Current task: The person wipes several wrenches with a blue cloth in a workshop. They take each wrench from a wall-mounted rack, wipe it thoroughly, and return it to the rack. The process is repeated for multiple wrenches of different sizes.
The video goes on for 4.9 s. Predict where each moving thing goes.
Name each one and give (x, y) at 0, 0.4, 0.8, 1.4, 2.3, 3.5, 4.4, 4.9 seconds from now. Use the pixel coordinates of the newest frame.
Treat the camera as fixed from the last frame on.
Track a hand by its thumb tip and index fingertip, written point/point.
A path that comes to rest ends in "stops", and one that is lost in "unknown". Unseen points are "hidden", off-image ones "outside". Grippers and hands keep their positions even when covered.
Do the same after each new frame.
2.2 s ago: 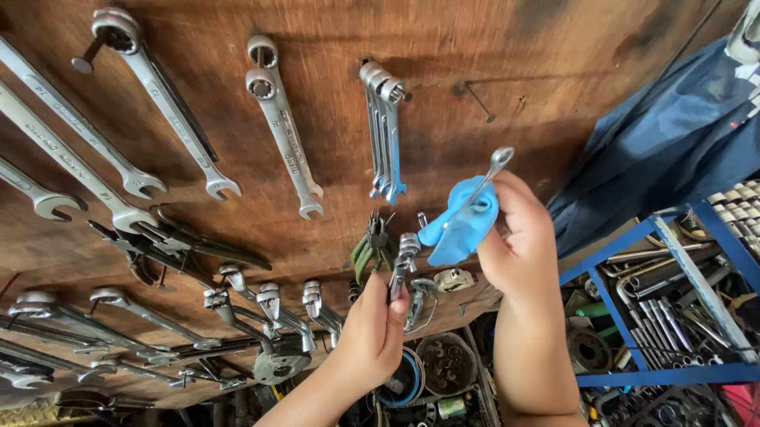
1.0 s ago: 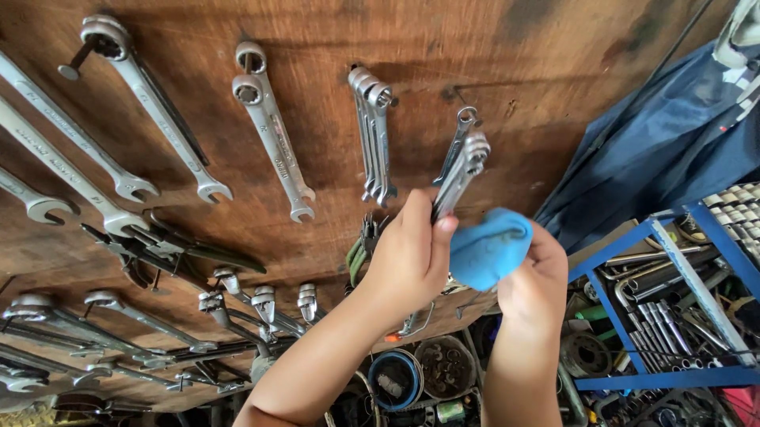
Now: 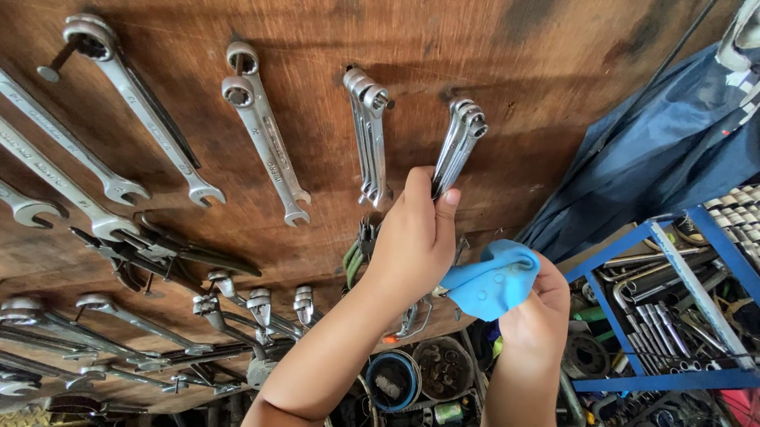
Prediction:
blue cloth: (492, 280) (485, 288) (476, 291) (445, 281) (407, 242) (354, 375) outside outside
silver combination wrench: (378, 147) (378, 147) (378, 147) (378, 147) (385, 170) (300, 360) outside outside
left hand: (453, 191)/(439, 178) (449, 185)/(436, 180) (448, 197)/(433, 185) (382, 243)/(378, 229) (378, 230)/(370, 225) (308, 380)/(312, 382) outside outside
right hand: (516, 275)/(507, 251) (504, 285)/(498, 259) (495, 286)/(490, 262) (461, 278)/(458, 259) (402, 233)/(405, 219) (361, 359)/(342, 350) outside outside

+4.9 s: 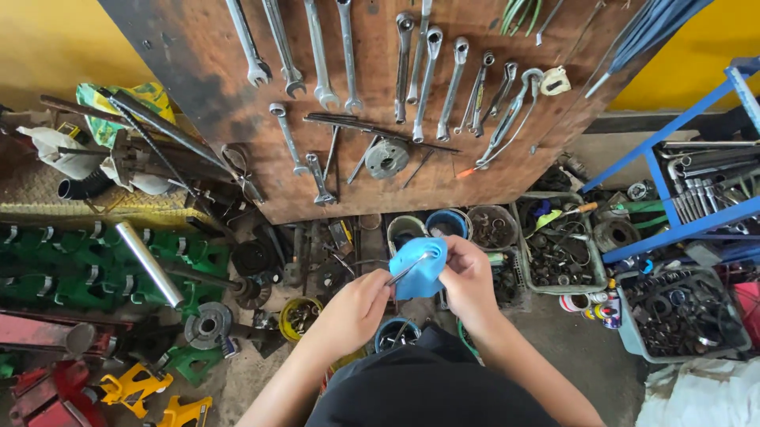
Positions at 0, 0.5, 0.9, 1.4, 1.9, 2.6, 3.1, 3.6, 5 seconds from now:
blue cloth: (418, 267) (445, 284) (477, 266) (480, 276) (481, 272) (467, 246) (459, 239) (461, 239) (450, 251)
silver combination wrench: (406, 270) (419, 279) (467, 268) (458, 271) (465, 274) (435, 259) (427, 251) (429, 252) (446, 246)
left hand: (389, 291)/(391, 285) (401, 289)/(401, 290) (449, 289)/(451, 294) (437, 280)/(439, 280) (450, 293)/(452, 277) unknown
right hand: (430, 260)/(431, 253) (458, 279)/(448, 269) (484, 258)/(483, 251) (481, 269)/(479, 264) (484, 261)/(484, 255) (471, 235)/(470, 230) (464, 231)/(466, 225) (468, 234)/(470, 226) (454, 249)/(447, 245)

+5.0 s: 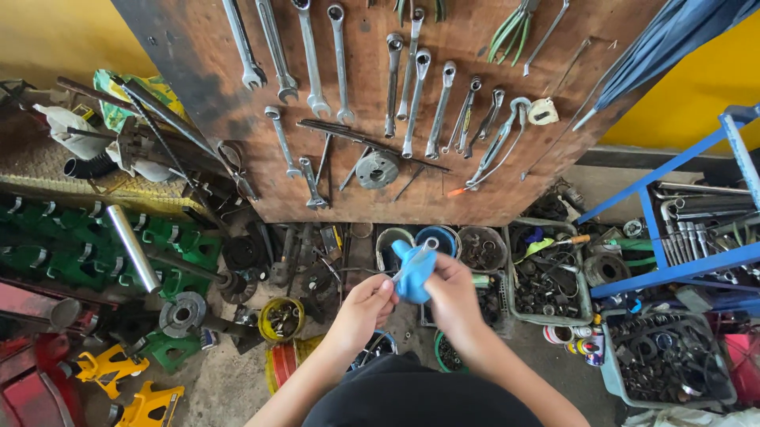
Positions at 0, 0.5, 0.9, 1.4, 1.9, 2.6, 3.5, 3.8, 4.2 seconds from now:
blue cloth: (413, 272) (421, 283) (412, 291) (409, 281) (425, 279) (423, 279) (402, 290) (413, 275) (402, 286)
silver combination wrench: (408, 267) (415, 284) (411, 284) (412, 271) (419, 281) (419, 280) (409, 278) (410, 276) (410, 268)
left hand: (389, 283)/(393, 303) (390, 295)/(384, 318) (390, 301)/(390, 322) (397, 297)/(393, 302) (396, 302)/(395, 322) (403, 306)/(397, 304) (384, 302)/(382, 320) (399, 303)/(397, 310) (394, 303)/(389, 294)
right hand: (418, 270)/(411, 266) (421, 274)/(409, 264) (414, 288)/(409, 283) (410, 280)/(403, 270) (427, 274)/(421, 264) (428, 274)/(418, 264) (403, 291)/(399, 282) (422, 271)/(416, 266) (402, 284)/(397, 275)

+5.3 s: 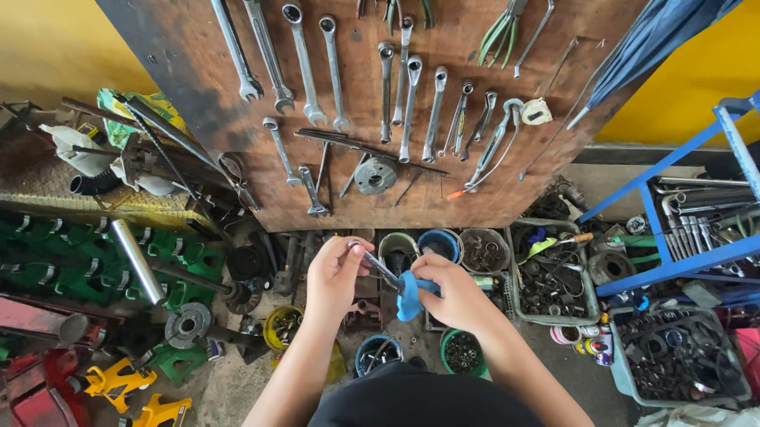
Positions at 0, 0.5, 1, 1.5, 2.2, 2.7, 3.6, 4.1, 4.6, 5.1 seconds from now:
blue cloth: (412, 295) (443, 259) (439, 263) (412, 300) (426, 304) (442, 268) (415, 287) (433, 267) (431, 277) (405, 329)
silver combination wrench: (380, 267) (416, 270) (401, 265) (370, 268) (379, 280) (397, 270) (376, 273) (398, 269) (395, 273) (365, 290)
left hand: (361, 246)/(370, 248) (394, 287)/(404, 280) (378, 283)/(386, 279) (342, 247)/(354, 246) (345, 266)/(360, 267) (366, 284)/(380, 275) (342, 270)/(356, 263) (369, 282)/(381, 271) (362, 283)/(373, 275) (342, 262)/(352, 261)
right hand: (417, 293)/(411, 282) (447, 240)/(441, 240) (442, 248)/(435, 246) (407, 287)/(403, 287) (417, 292)/(419, 293) (440, 253)/(438, 253) (415, 282)/(414, 274) (441, 257)/(438, 251) (435, 261)/(435, 262) (396, 316)/(398, 313)

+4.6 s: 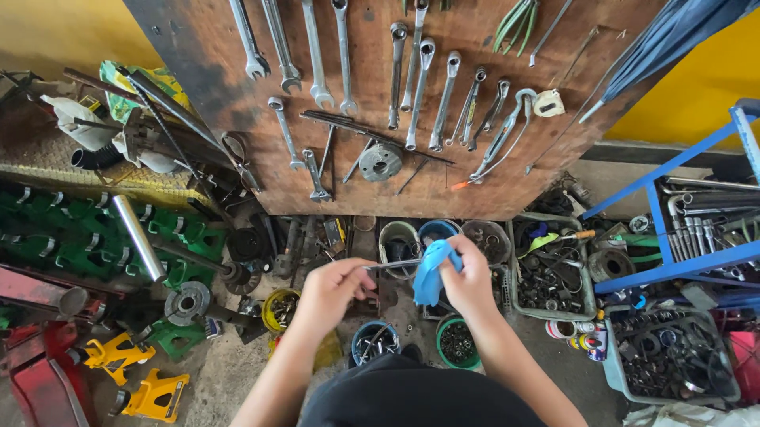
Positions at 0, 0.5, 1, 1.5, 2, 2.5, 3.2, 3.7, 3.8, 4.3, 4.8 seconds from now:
blue cloth: (432, 270) (404, 321) (411, 304) (361, 318) (381, 304) (434, 214) (521, 121) (562, 86) (561, 86) (559, 81) (569, 59)
silver combination wrench: (395, 264) (365, 281) (363, 289) (353, 306) (369, 280) (429, 186) (528, 98) (578, 64) (577, 63) (576, 56) (586, 37)
left hand: (363, 274)/(373, 266) (343, 251)/(353, 251) (337, 272)/(350, 270) (341, 294)/(356, 287) (362, 261)/(370, 254) (429, 162)/(438, 148) (544, 45)/(552, 15) outside outside outside outside
right hand: (437, 254)/(437, 255) (396, 307)/(397, 305) (409, 291)/(404, 289) (364, 328)/(358, 316) (382, 307)/(375, 296) (436, 214)/(434, 205) (525, 120)/(526, 114) (569, 83)/(569, 77) (568, 82)/(568, 75) (567, 75)/(566, 70) (578, 51)/(573, 50)

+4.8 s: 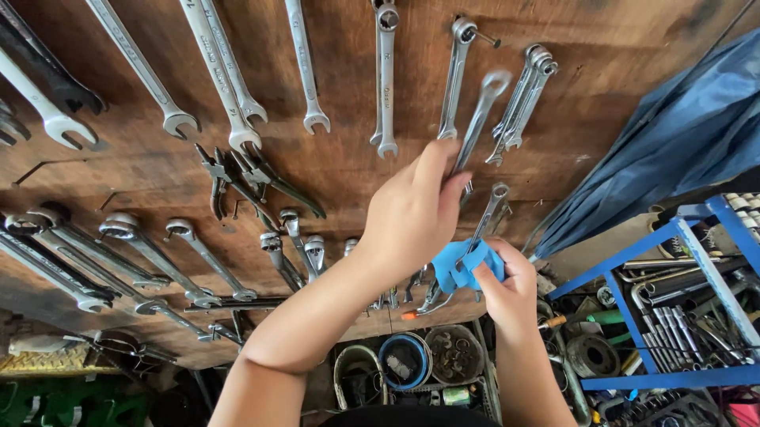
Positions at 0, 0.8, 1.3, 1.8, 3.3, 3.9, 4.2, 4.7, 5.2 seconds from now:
blue cloth: (465, 264) (435, 162) (445, 154) (446, 272) outside outside outside outside outside
silver combination wrench: (481, 227) (469, 95) (461, 89) (454, 84) hidden hidden hidden hidden hidden
silver combination wrench: (474, 128) (385, 263) (378, 270) (356, 290) outside outside outside outside outside
left hand: (463, 177)/(454, 147) (384, 292)/(375, 272) (380, 300)/(373, 283) (361, 323)/(361, 306) outside outside outside outside outside
right hand: (473, 259)/(469, 251) (451, 145)/(446, 132) (466, 150)/(465, 129) (476, 254)/(458, 239) outside outside outside outside outside

